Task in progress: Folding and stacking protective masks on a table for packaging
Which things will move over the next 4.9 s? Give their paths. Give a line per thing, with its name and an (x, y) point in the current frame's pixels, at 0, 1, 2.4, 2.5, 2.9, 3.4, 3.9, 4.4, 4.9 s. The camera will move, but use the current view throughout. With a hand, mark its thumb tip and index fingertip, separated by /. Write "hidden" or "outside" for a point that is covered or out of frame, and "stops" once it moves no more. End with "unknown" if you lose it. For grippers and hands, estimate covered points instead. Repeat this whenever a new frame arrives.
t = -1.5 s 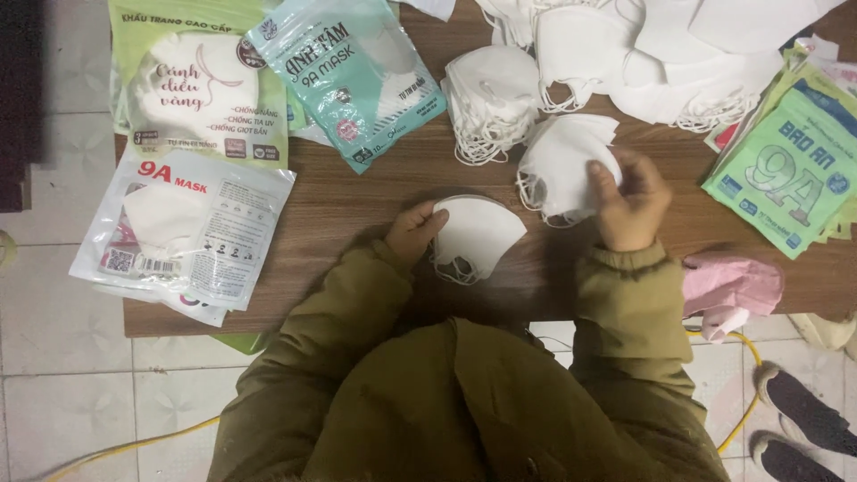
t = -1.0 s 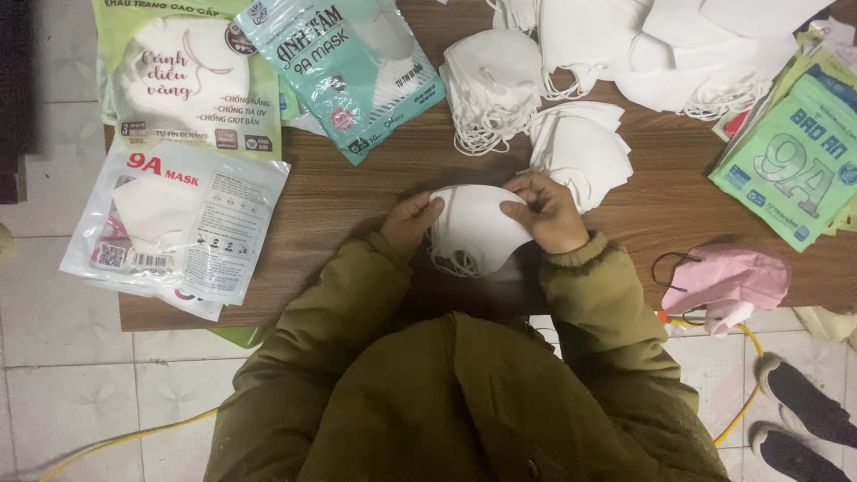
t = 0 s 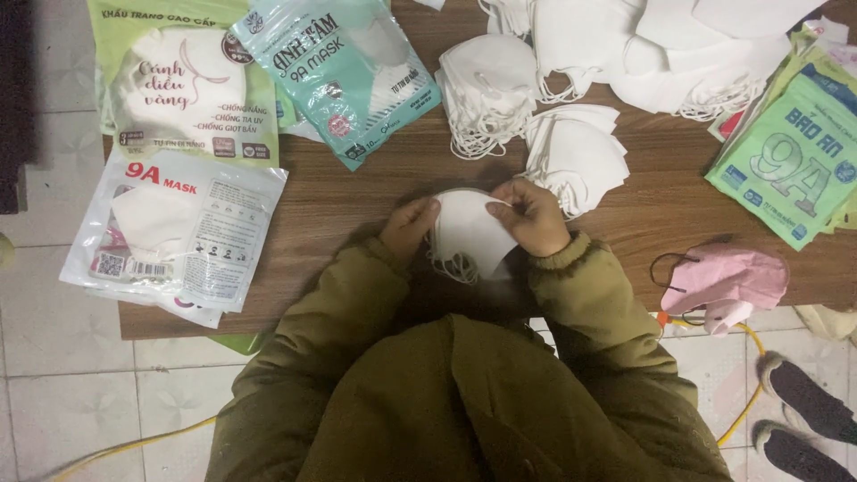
folded white mask: hidden (570, 160) (478, 230) (477, 231) (477, 230) (476, 230) hidden hidden hidden
folded white mask: hidden hidden hidden hidden hidden (575, 156) (525, 215) (473, 233) (475, 229)
left hand: (433, 205)/(444, 202) (440, 210)/(446, 199) (444, 219)/(445, 203) stops
right hand: (490, 206)/(494, 199) (597, 151)/(609, 144) (564, 157)/(601, 125) (563, 163)/(601, 126) (574, 157)/(605, 133) (600, 154)/(621, 145) (531, 201)/(537, 191) (477, 221)/(483, 212) (573, 159)/(604, 127)

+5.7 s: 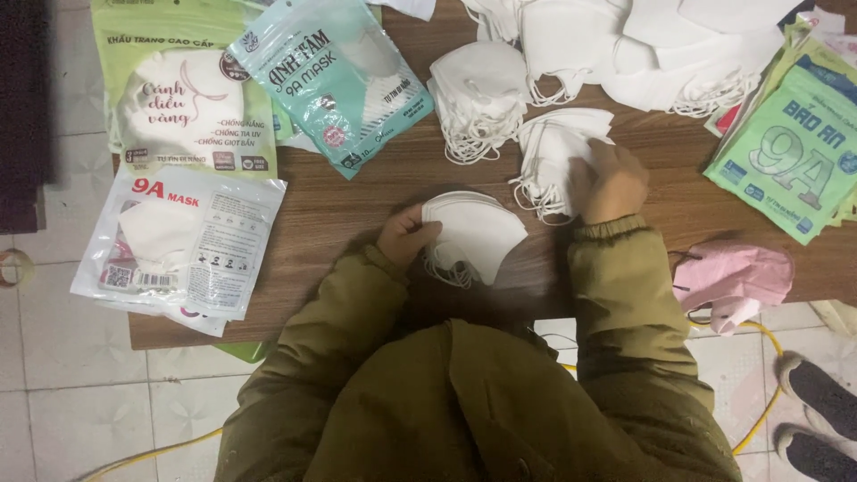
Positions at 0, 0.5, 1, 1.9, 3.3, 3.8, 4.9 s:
stack of folded white masks: (473, 233) (456, 230) (465, 233) (472, 231) (444, 224) (459, 233) (474, 225)
folded white mask: (565, 161) (517, 219) (468, 236) (472, 234) hidden hidden hidden
folded white mask: hidden hidden hidden (559, 159) (500, 223) (460, 233) hidden
right hand: (576, 159)/(589, 141) (536, 191)/(537, 184) (486, 212)/(487, 210) (582, 155)/(595, 150) (511, 199)/(515, 192) (476, 215)/(484, 204) (586, 167)/(594, 151)

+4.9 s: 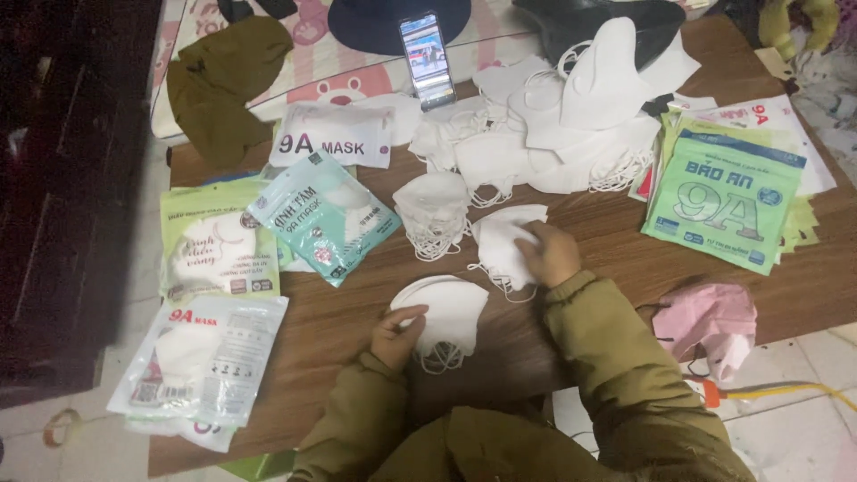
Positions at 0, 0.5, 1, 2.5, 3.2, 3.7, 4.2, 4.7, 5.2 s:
stack of folded white masks: (442, 312) (435, 314) (437, 311) (433, 316) (433, 314) (437, 307) (435, 288) (424, 286) (410, 283)
small stack of folded white masks: hidden hidden hidden hidden hidden hidden hidden (407, 307) (428, 333)
folded white mask: (506, 246) (440, 312) (439, 313) hidden hidden hidden hidden hidden hidden
folded white mask: hidden hidden (506, 244) (449, 310) (435, 316) (438, 309) hidden hidden hidden
folded white mask: hidden hidden hidden hidden hidden (502, 245) (500, 249) (471, 298) (434, 334)
left hand: (424, 321)/(424, 308) (399, 303)/(409, 303) (405, 308)/(408, 306) (403, 307)/(414, 311) (399, 303)/(415, 313) (404, 306)/(412, 307) (408, 283)/(412, 279) (374, 303)/(386, 291) (397, 324)/(411, 319)
right hand: (514, 248)/(519, 237) (444, 300)/(448, 288) (501, 253)/(510, 220) (449, 279)/(446, 269) (434, 290)/(430, 282) (500, 258)/(509, 225) (511, 247)/(517, 238) (483, 273)/(487, 259) (440, 311)/(440, 303)

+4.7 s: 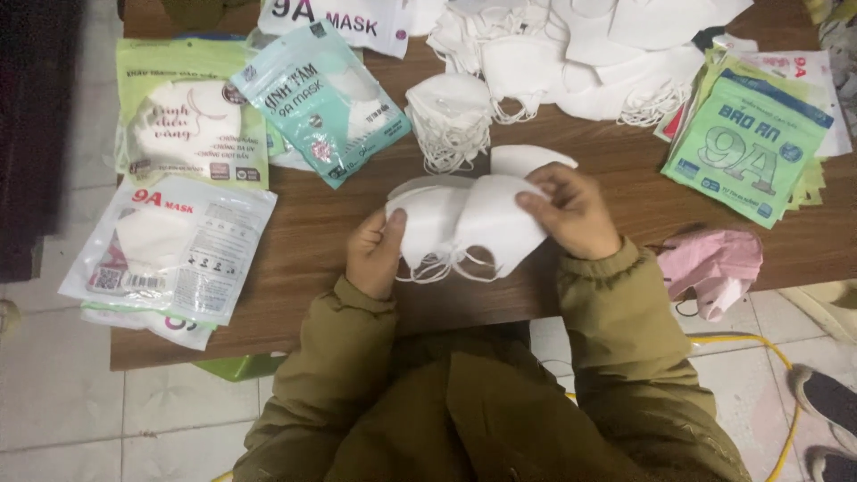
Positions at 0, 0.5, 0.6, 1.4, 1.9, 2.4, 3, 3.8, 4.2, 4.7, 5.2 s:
stack of folded white masks: (444, 207) (436, 199) (436, 199) (500, 205) (511, 200) stops
small stack of folded white masks: (428, 225) (449, 254) (444, 253) (419, 234) (434, 238) (435, 239) (425, 244) (441, 248) (440, 244) stops
folded white mask: (501, 222) (456, 256) (449, 256) (419, 236) hidden hidden hidden hidden hidden hidden hidden
folded white mask: hidden hidden hidden hidden hidden (516, 189) (489, 222) (442, 249) hidden hidden hidden
left hand: (394, 216)/(406, 205) (419, 241)/(433, 237) (420, 242)/(430, 242) (375, 225)/(382, 215) (397, 228)/(407, 221) (395, 229)/(405, 222) (402, 228)/(409, 229) stops
right hand: (518, 196)/(525, 181) (464, 233)/(465, 224) (457, 234)/(458, 223) (493, 223)/(495, 203) (532, 181)/(527, 157) (521, 190)/(529, 159) (498, 194)/(498, 176) (460, 203)/(459, 189) (509, 194)/(525, 158) (522, 184)/(529, 167) (543, 172)/(538, 160)

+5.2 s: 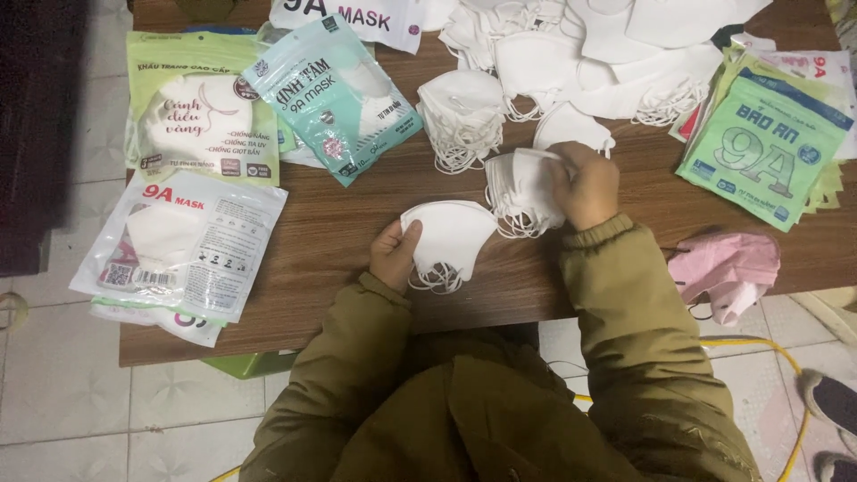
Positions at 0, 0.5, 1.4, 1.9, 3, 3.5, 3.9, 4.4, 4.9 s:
folded white mask: (536, 183) (458, 245) (455, 242) hidden hidden hidden hidden hidden hidden
folded white mask: hidden hidden hidden (532, 176) (452, 244) hidden hidden hidden hidden
folded white mask: hidden hidden hidden hidden hidden (517, 186) (519, 189) (455, 244) (451, 245)
right hand: (556, 167)/(552, 155) (457, 226)/(459, 215) (530, 192)/(542, 157) (552, 165)/(556, 154) (524, 181)/(526, 155) (529, 189)/(539, 156) (537, 172)/(539, 166) (461, 225)/(462, 215) (454, 228)/(454, 216)

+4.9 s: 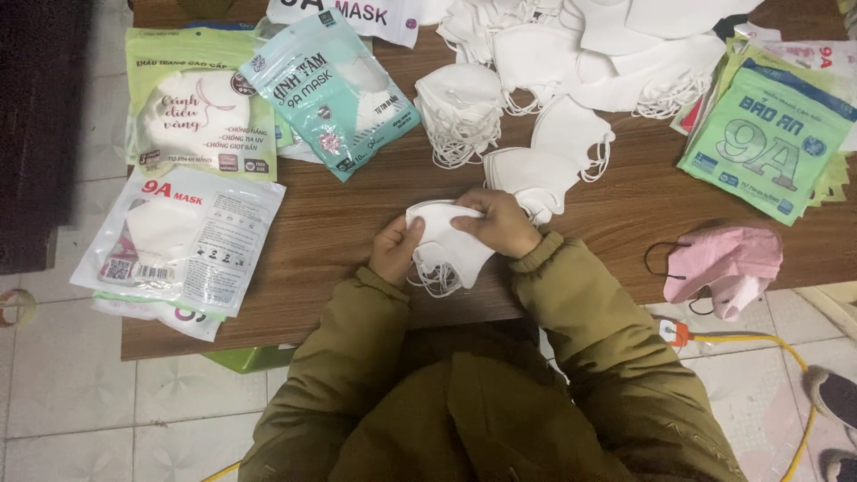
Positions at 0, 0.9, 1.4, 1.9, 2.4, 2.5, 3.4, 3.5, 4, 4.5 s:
small stack of folded white masks: (450, 240) (453, 236) (453, 236) (430, 243) (446, 239) (447, 240) (453, 238) (452, 236) (434, 241) (448, 239)
folded white mask: hidden hidden (521, 179) (471, 231) (450, 239) (450, 240) (453, 238) hidden hidden hidden
folded white mask: hidden hidden hidden hidden hidden hidden (513, 180) (515, 180) (469, 235) (451, 242)
right hand: (454, 224)/(454, 211) (521, 187)/(537, 150) (534, 173)/(538, 149) (479, 210)/(479, 196) (453, 220)/(455, 209) (458, 211)/(459, 198) (524, 187)/(527, 154) (534, 180)/(534, 157) (470, 218)/(472, 202) (453, 221)/(453, 207)

